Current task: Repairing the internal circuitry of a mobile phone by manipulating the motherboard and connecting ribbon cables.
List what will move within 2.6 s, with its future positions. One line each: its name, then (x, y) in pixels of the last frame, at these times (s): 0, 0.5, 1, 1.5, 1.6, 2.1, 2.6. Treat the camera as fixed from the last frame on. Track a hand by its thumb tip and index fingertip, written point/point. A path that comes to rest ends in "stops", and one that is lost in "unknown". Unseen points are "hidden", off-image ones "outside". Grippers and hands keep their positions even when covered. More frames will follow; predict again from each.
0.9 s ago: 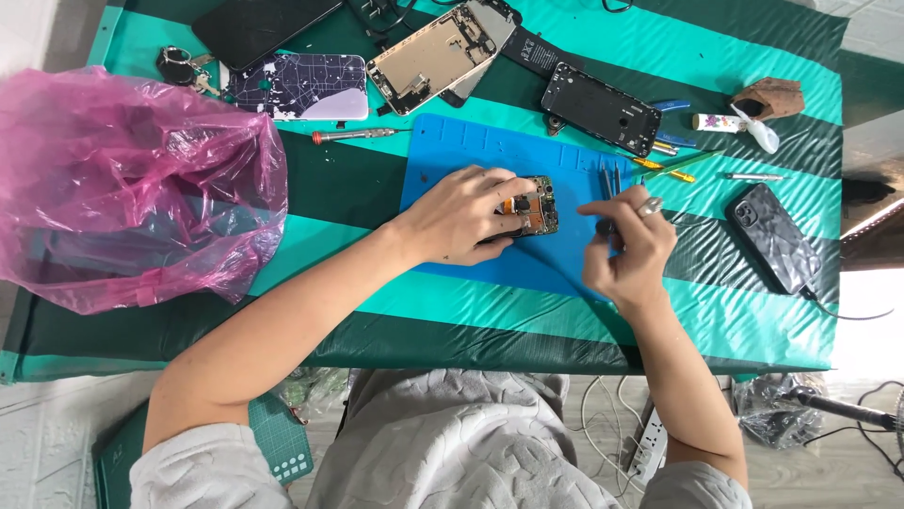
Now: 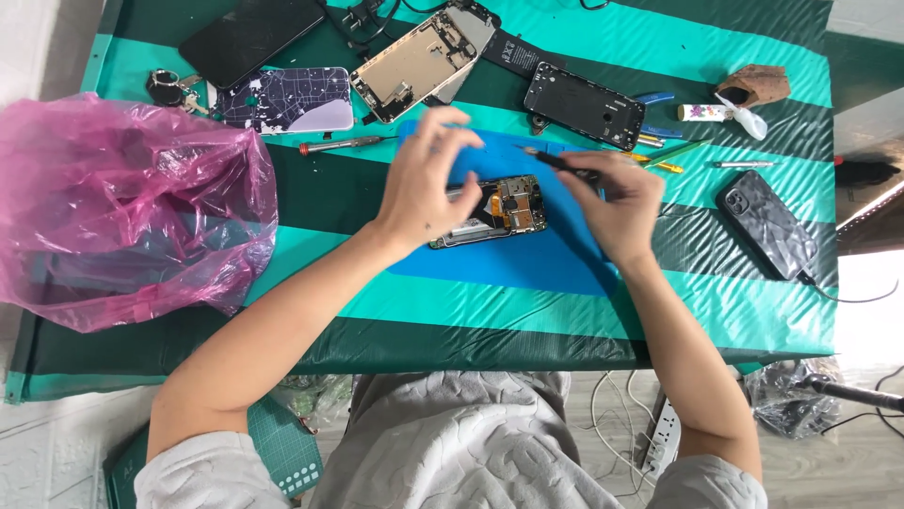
black precision screwdriver: (561, 164) (536, 173) (555, 173) stops
left hand: (471, 175)/(479, 146) (457, 166)/(461, 129) (494, 184)/(510, 157) stops
right hand: (557, 176)/(567, 164) (534, 179)/(537, 168) (567, 176)/(571, 160) (565, 176)/(570, 160) (567, 176)/(572, 159) (568, 178)/(573, 166) (567, 179)/(572, 169)

